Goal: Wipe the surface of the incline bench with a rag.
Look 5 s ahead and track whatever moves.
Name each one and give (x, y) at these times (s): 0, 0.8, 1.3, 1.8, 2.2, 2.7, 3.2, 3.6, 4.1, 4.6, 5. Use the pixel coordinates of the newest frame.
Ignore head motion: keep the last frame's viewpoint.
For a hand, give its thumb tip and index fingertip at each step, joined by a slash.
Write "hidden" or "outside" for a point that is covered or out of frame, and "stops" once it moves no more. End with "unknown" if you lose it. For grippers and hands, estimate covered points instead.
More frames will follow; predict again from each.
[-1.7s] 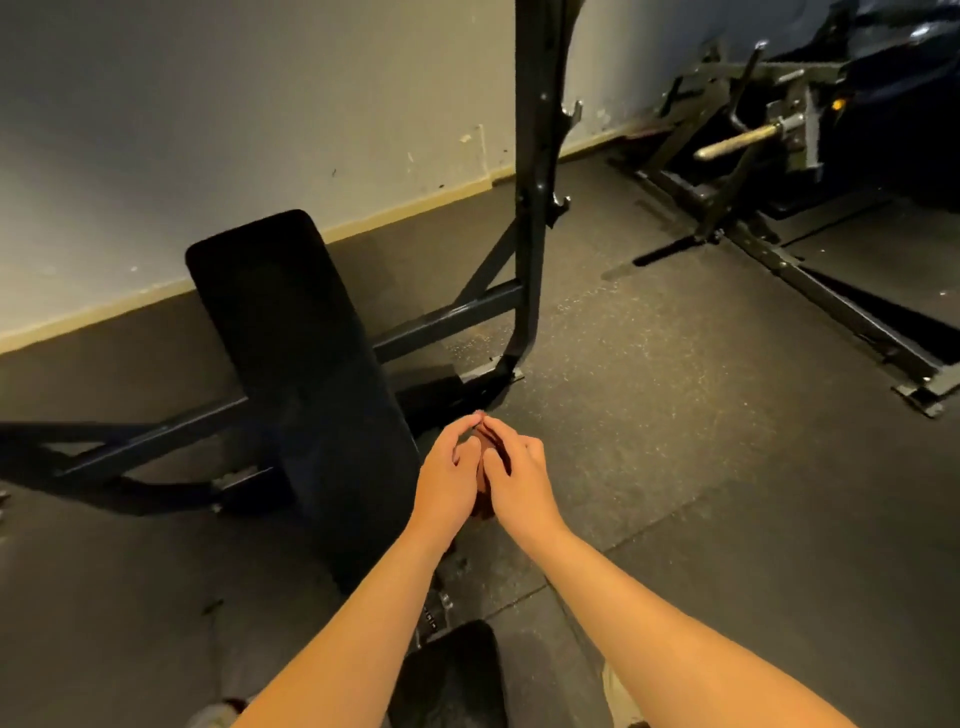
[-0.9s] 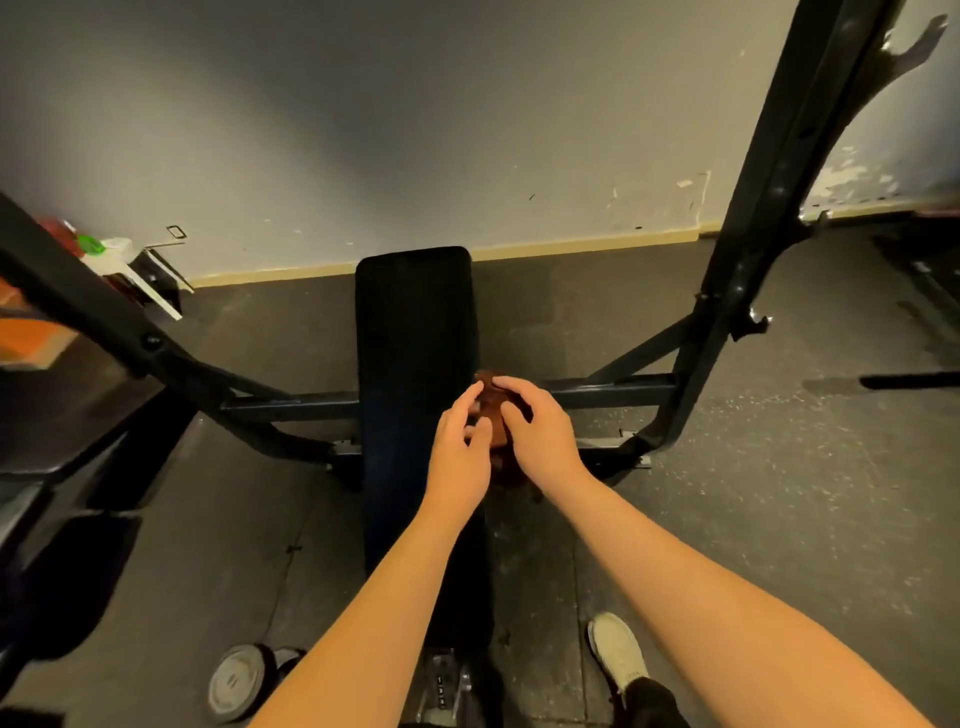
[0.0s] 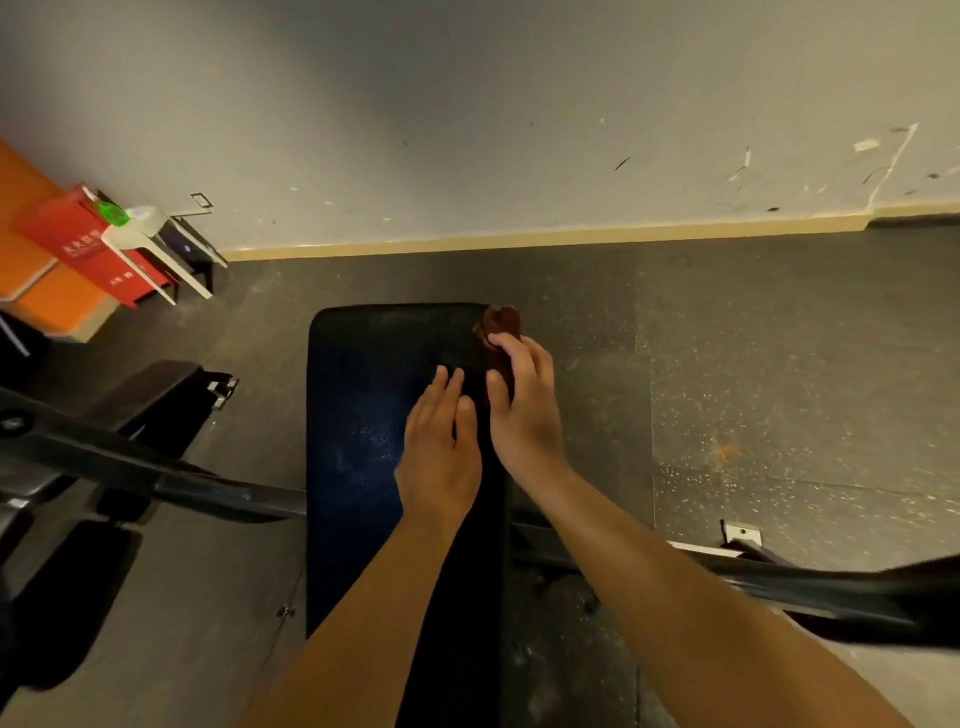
reddish-brown rag: (499, 330) (503, 374) (498, 382) (502, 421) (500, 403) (499, 391) (492, 347) (494, 418) (494, 502) (503, 545) (504, 569)
left hand: (463, 395)/(457, 364) (469, 401)/(461, 371) (465, 401)/(463, 372) (478, 443)/(477, 407) (476, 454)/(472, 422) (470, 456)/(470, 424) (472, 457)/(470, 425) (477, 475)/(473, 435) (480, 530)/(474, 488) (480, 558)/(475, 519) (484, 605)/(477, 564)
right hand: (496, 372)/(495, 335) (507, 402)/(505, 373) (501, 413)/(495, 382) (506, 454)/(495, 424) (501, 440)/(492, 408) (500, 425)/(493, 392) (495, 383)/(481, 349) (504, 446)/(499, 395) (506, 529)/(495, 490) (508, 569)/(497, 537) (510, 583)/(496, 554)

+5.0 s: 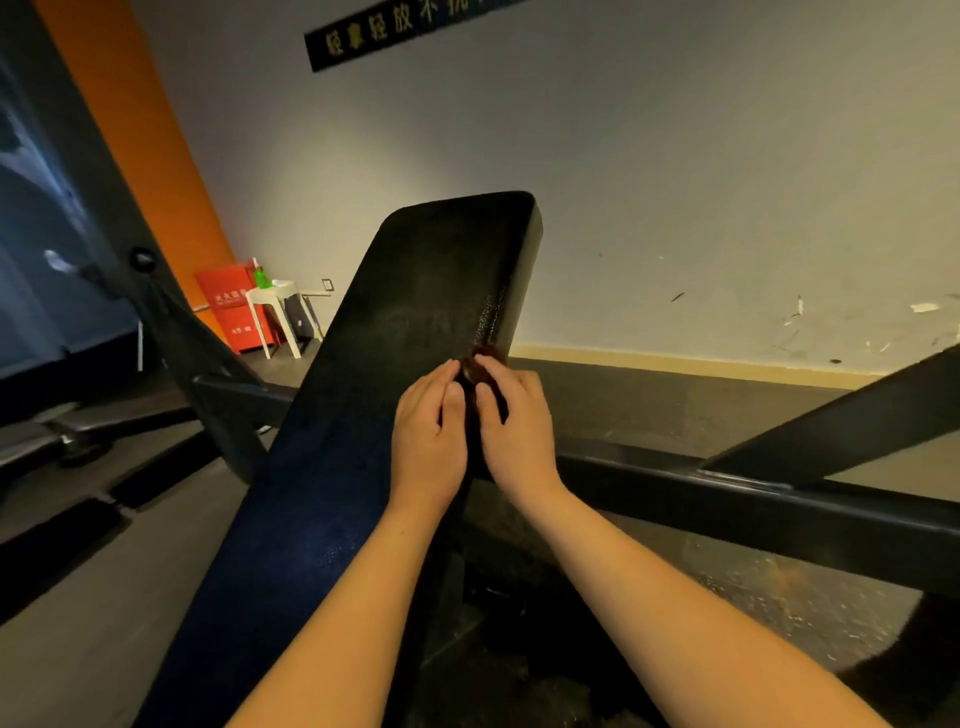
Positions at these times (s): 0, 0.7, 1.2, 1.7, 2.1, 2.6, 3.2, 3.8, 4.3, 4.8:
reddish-brown rag: (480, 369) (466, 421) (469, 415) (469, 417) (459, 422) (460, 429) (449, 475) (429, 529) (425, 538) (431, 528)
left hand: (450, 386)/(455, 362) (434, 432)/(440, 404) (436, 435)/(443, 410) (430, 435)/(445, 417) (415, 500)/(422, 467) (405, 514)/(416, 479) (402, 550)/(409, 512) (399, 567)/(408, 522) (386, 599)/(392, 547) (362, 650)/(368, 596)
right hand: (481, 384)/(476, 353) (469, 455)/(463, 414) (470, 451)/(472, 406) (463, 448)/(460, 413) (459, 448)/(457, 414) (465, 452)/(464, 417) (450, 510)/(448, 465) (432, 560)/(425, 521) (432, 573)/(420, 532) (434, 558)/(425, 517)

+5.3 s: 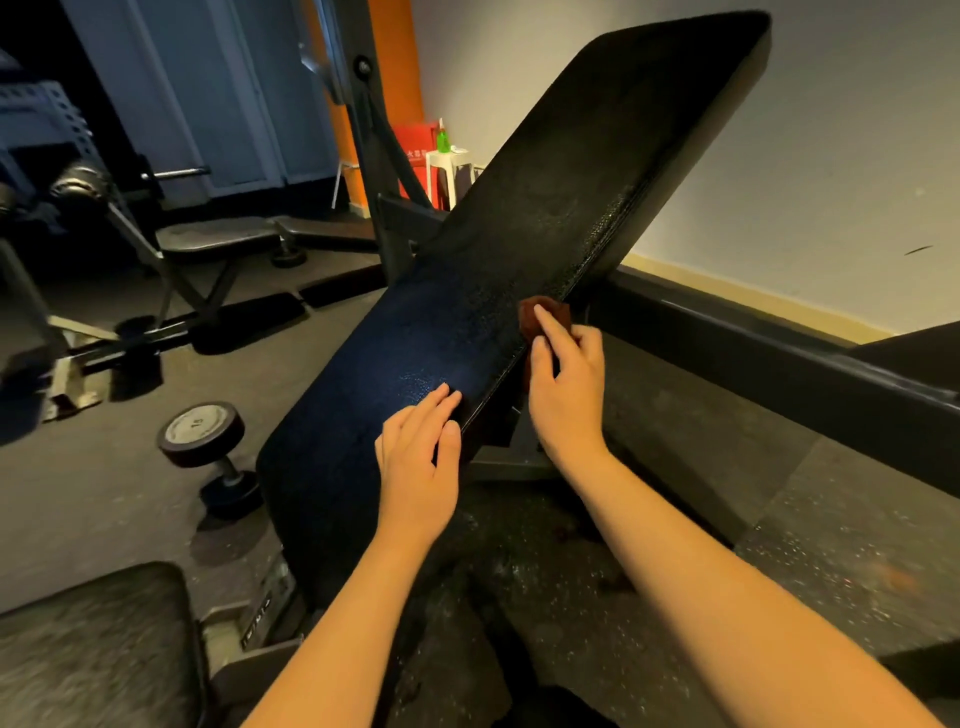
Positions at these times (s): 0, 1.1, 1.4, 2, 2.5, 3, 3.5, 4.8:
reddish-brown rag: (542, 318) (384, 529) (412, 484) (412, 487) (420, 481) (386, 534) (339, 592) outside
left hand: (449, 419)/(453, 389) (348, 564)/(352, 527) (340, 572)/(345, 536) (338, 571)/(343, 534) (340, 562)/(351, 527) (315, 599)/(325, 563) (310, 618)/(311, 578) outside
right hand: (543, 342)/(543, 310) (388, 547)/(374, 511) (413, 503)/(406, 472) (418, 512)/(412, 474) (424, 513)/(419, 473) (391, 556)/(384, 514) (348, 613)/(333, 570) outside

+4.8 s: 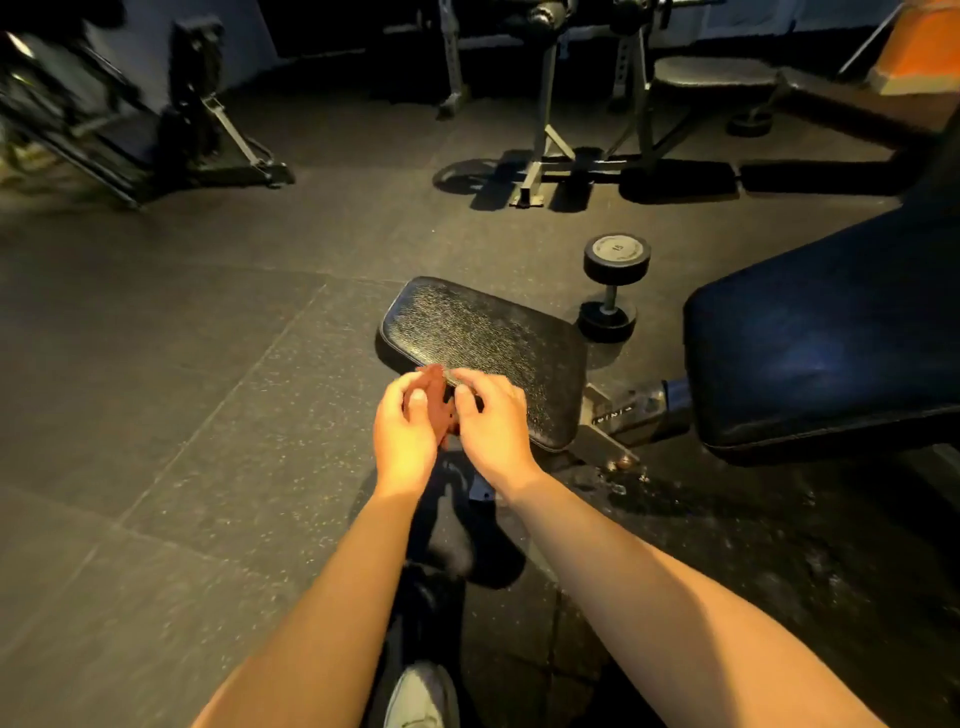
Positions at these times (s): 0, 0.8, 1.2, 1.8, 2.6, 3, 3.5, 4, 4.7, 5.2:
reddish-brown rag: (432, 395) (424, 352) (437, 361) (448, 364) (491, 396) (491, 396) (537, 390) outside outside outside
left hand: (415, 396)/(429, 377) (415, 369)/(419, 350) (442, 384)/(441, 366) (451, 382)/(453, 365) (483, 405)/(486, 387) (488, 409)/(492, 388) (525, 368)/(537, 350) outside outside outside
right hand: (463, 387)/(451, 372) (435, 360)/(431, 343) (446, 358)/(444, 341) (461, 371)/(461, 351) (511, 409)/(509, 388) (555, 424)/(550, 404) (553, 370)/(550, 349) outside outside outside

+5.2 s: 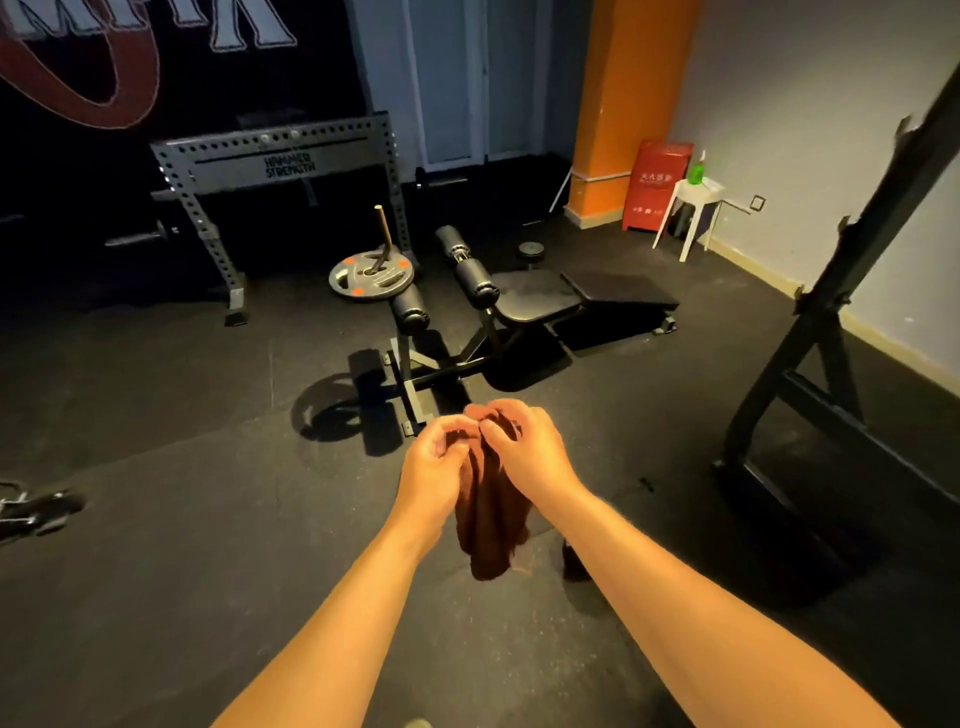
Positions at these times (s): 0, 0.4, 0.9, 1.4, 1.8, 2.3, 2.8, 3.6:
reddish-brown rag: (489, 492) (465, 348) (543, 245) (596, 191) (648, 169) (736, 148) (749, 125) (723, 139)
left hand: (461, 444)/(479, 427) (454, 323)/(473, 315) (539, 244)/(547, 230) (594, 177)/(600, 171) (647, 158)/(652, 160) (732, 142)/(737, 138) (745, 120)/(749, 127) (717, 138)/(715, 132)
right hand: (486, 416)/(484, 402) (475, 339)/(481, 331) (557, 248)/(551, 238) (608, 189)/(609, 184) (660, 160)/(657, 158) (744, 141)/(742, 143) (751, 117)/(747, 118) (725, 140)/(724, 138)

